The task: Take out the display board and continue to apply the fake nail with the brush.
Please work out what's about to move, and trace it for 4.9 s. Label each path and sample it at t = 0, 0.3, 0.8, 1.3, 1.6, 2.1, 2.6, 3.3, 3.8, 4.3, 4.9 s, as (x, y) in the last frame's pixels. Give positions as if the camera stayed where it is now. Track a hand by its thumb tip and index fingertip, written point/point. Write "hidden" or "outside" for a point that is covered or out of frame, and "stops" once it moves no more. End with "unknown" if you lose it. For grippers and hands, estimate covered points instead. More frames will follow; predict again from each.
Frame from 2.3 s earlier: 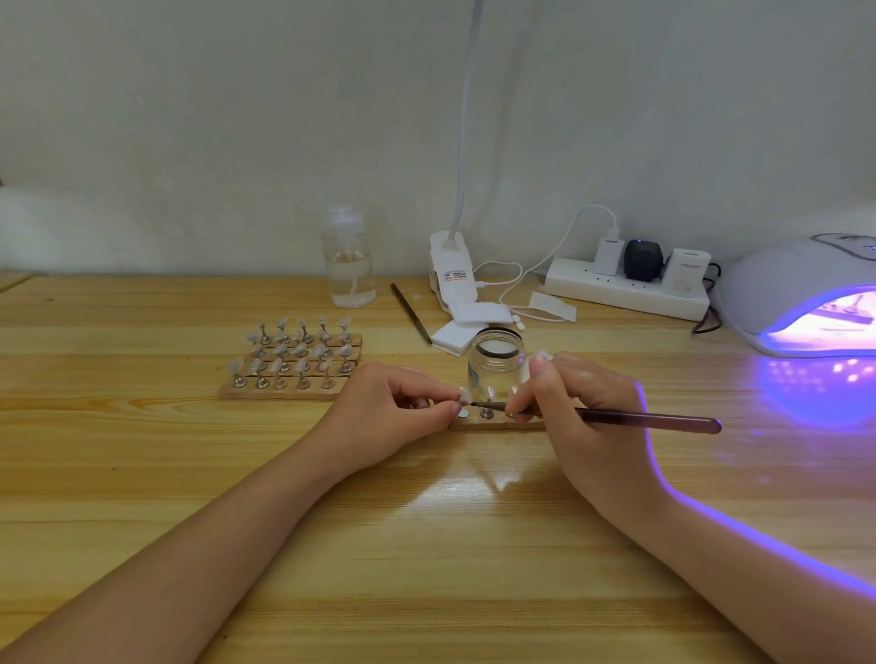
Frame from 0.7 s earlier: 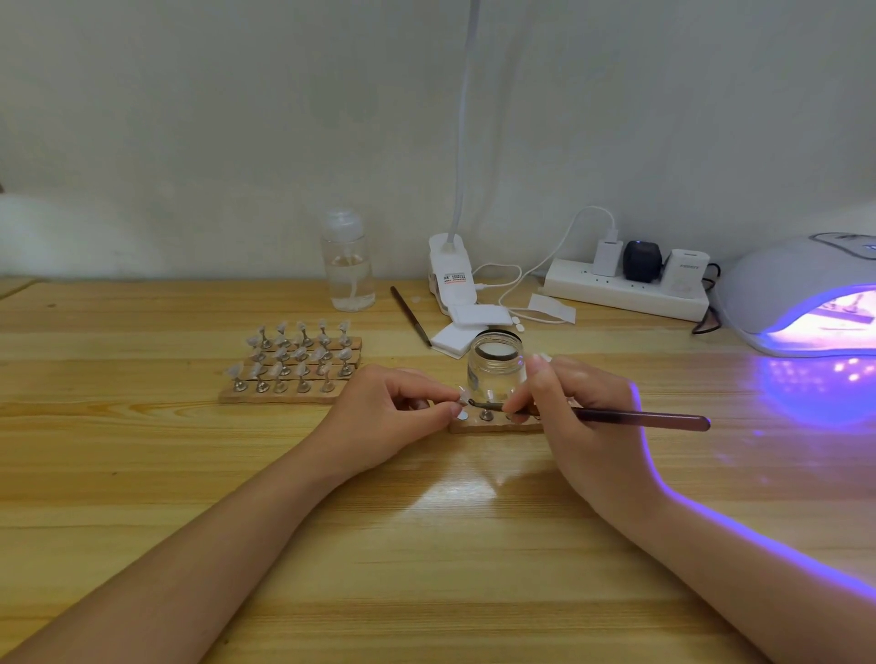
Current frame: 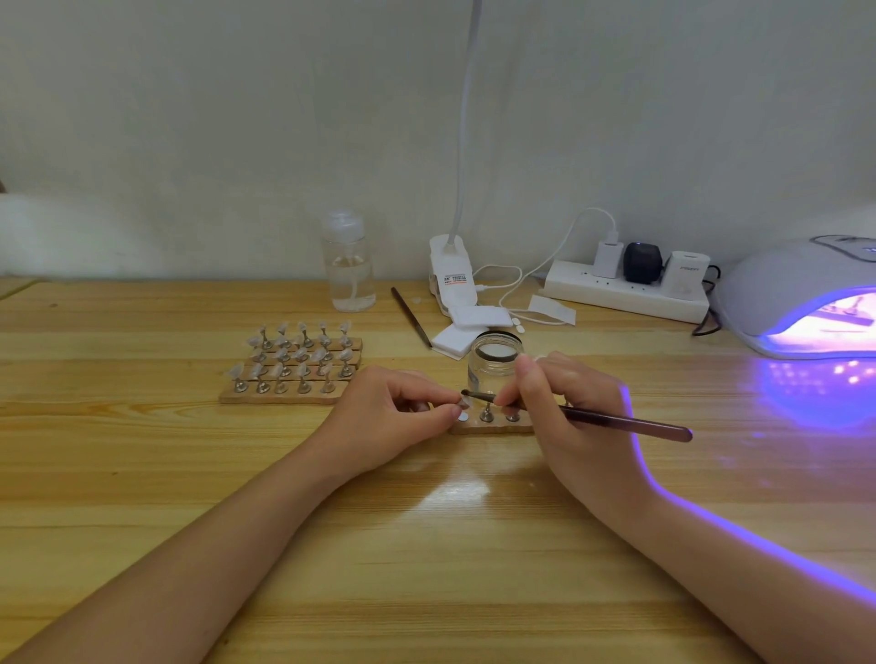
brown nail brush: (579, 415) (598, 418) (580, 418) (574, 411) (586, 416) (580, 409) (604, 417) (590, 412) (594, 420) (583, 414) (580, 412)
right hand: (522, 356)/(496, 405) (539, 355)/(514, 412) (522, 359)/(498, 413) (515, 350)/(495, 397) (522, 356)/(504, 412) (532, 348)/(499, 393) (545, 358)/(516, 411) (539, 349)/(506, 390) (528, 358)/(506, 415) (532, 352)/(498, 400) (527, 349)/(497, 397)

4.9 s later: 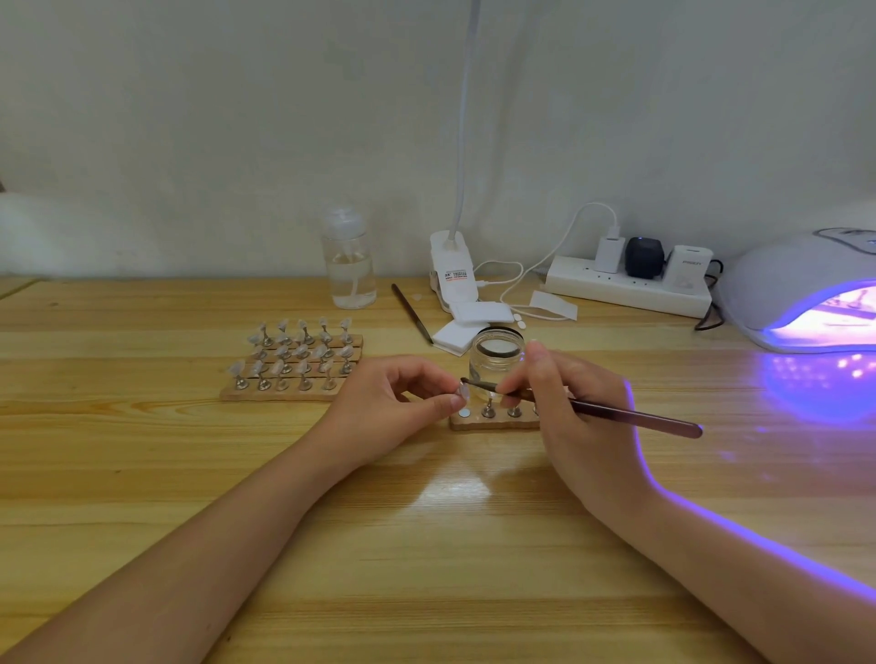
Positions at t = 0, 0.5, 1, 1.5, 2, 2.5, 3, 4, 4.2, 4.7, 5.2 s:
brown nail brush: (583, 407) (600, 407) (590, 416) (584, 413) (592, 425) (582, 419) (591, 412) (580, 413) (583, 419) (579, 410) (597, 418)
right hand: (529, 344)/(498, 392) (541, 342)/(508, 393) (515, 358)/(495, 403) (516, 352)/(494, 392) (528, 359)/(502, 416) (521, 351)/(491, 398) (542, 346)/(503, 395) (529, 348)/(494, 396) (528, 352)/(493, 405) (519, 341)/(495, 393) (542, 352)/(504, 412)

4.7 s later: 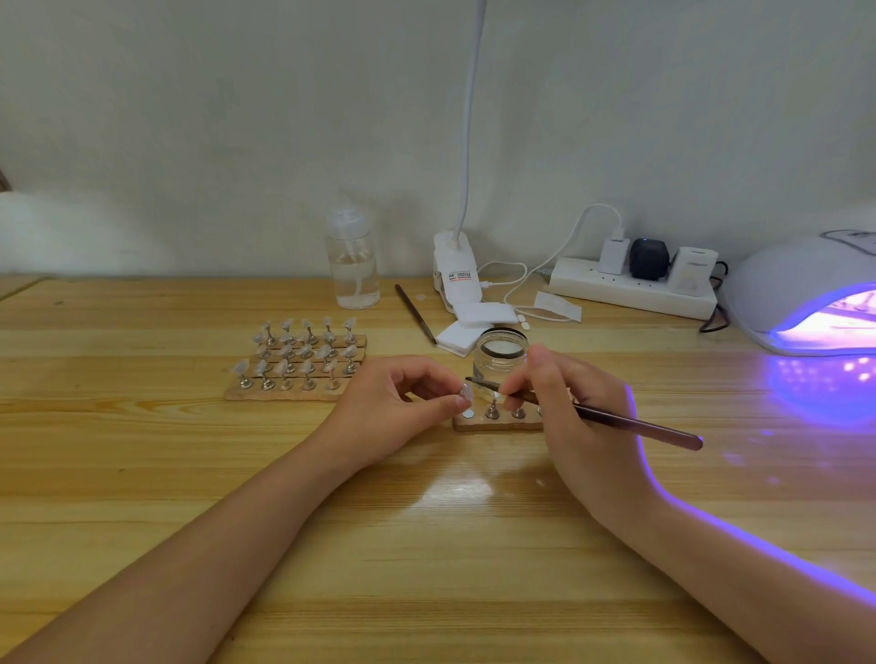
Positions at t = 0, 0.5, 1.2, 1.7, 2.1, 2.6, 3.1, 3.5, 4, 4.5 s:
brown nail brush: (584, 411) (603, 420) (594, 419) (589, 412) (599, 418) (587, 417) (591, 412) (591, 421) (610, 411) (588, 406)
right hand: (524, 342)/(500, 394) (547, 353)/(509, 413) (527, 352)/(500, 415) (533, 346)/(500, 396) (538, 351)/(504, 412) (525, 347)/(497, 404) (546, 344)/(506, 396) (533, 354)/(500, 415) (562, 342)/(519, 391) (540, 343)/(506, 390)

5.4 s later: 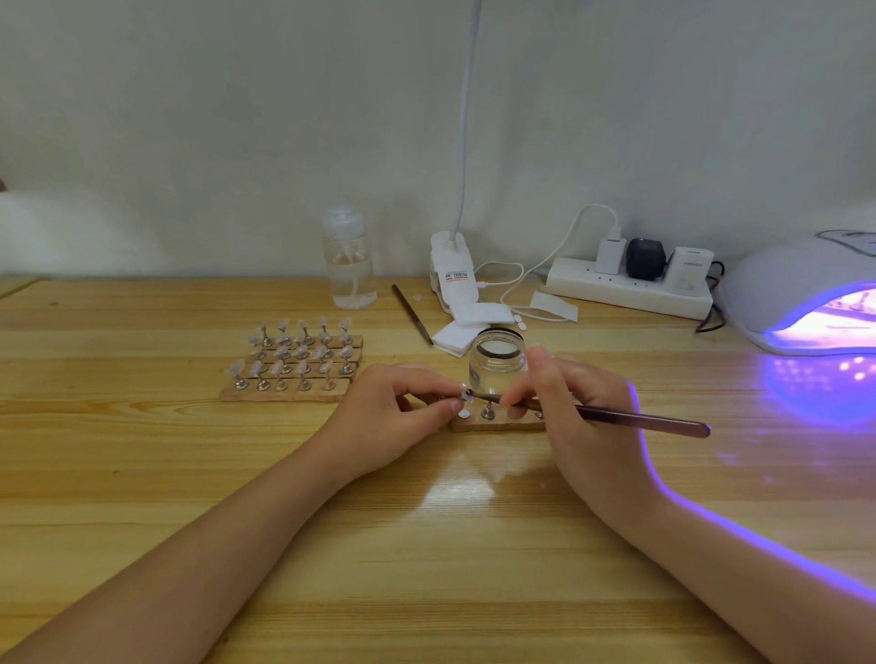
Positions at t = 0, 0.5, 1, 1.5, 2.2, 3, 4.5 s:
brown nail brush: (589, 412) (576, 410) (597, 419) (566, 416) (566, 414) (571, 412) (593, 413)
right hand: (526, 345)/(505, 405) (523, 348)/(496, 392) (539, 355)/(513, 418) (508, 355)/(487, 397) (512, 353)/(487, 398) (517, 350)/(491, 395) (541, 348)/(504, 410)

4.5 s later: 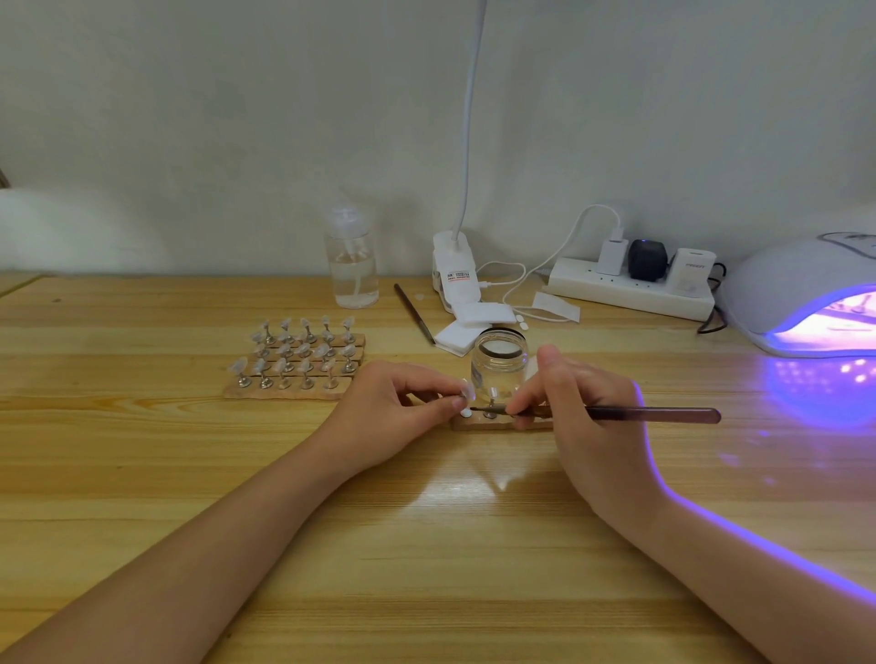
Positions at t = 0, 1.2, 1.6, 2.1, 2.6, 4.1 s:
brown nail brush: (595, 412) (622, 373) (625, 379) (617, 396) (589, 404) (603, 413)
right hand: (545, 348)/(507, 409) (576, 310)/(546, 350) (578, 313)/(548, 359) (570, 329)/(534, 375) (530, 344)/(506, 391) (543, 352)/(515, 411)

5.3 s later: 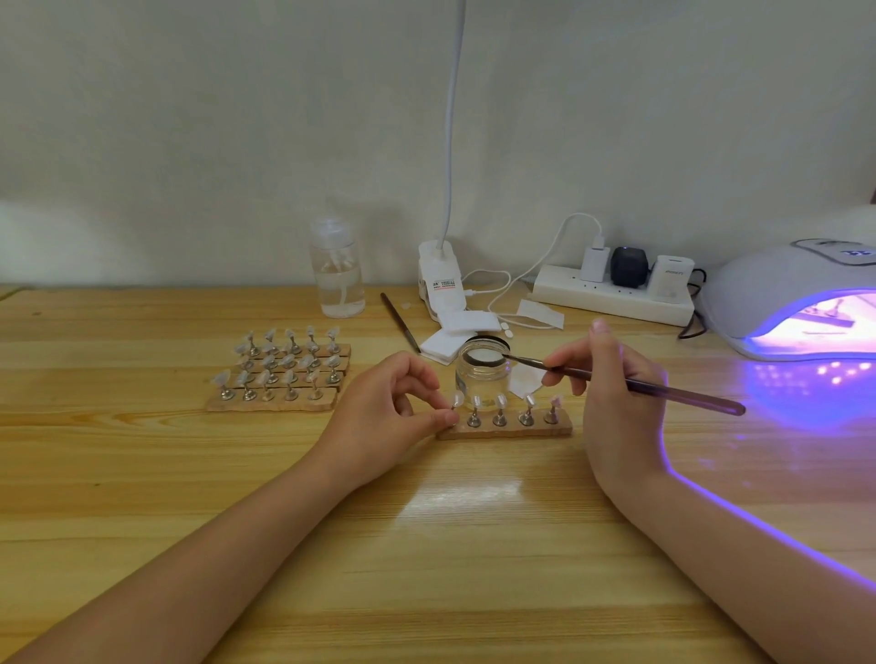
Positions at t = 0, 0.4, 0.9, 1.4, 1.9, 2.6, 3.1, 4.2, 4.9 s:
brown nail brush: (626, 383) (623, 383) (620, 384) (621, 384) (618, 384) (611, 382) (568, 299) (583, 278) (599, 287)
fake nail on metal stand: (475, 413) (475, 413) (475, 413) (475, 413) (467, 414) (458, 399) (449, 373) stops
left hand: (460, 414)/(439, 390) (466, 417)/(446, 380) (467, 417)/(454, 361) (468, 433)/(461, 373) (480, 424)/(473, 409) (464, 400)/(467, 399) (454, 383)/(459, 356) (458, 384)/(465, 364) (456, 382)/(468, 362)
right hand: (594, 321)/(547, 363) (591, 321)/(544, 363) (588, 321)/(542, 364) (589, 321)/(542, 365) (574, 322)/(540, 361) (562, 322)/(536, 354) (499, 278)/(532, 318) (526, 256)/(562, 305) (546, 252)/(568, 308)

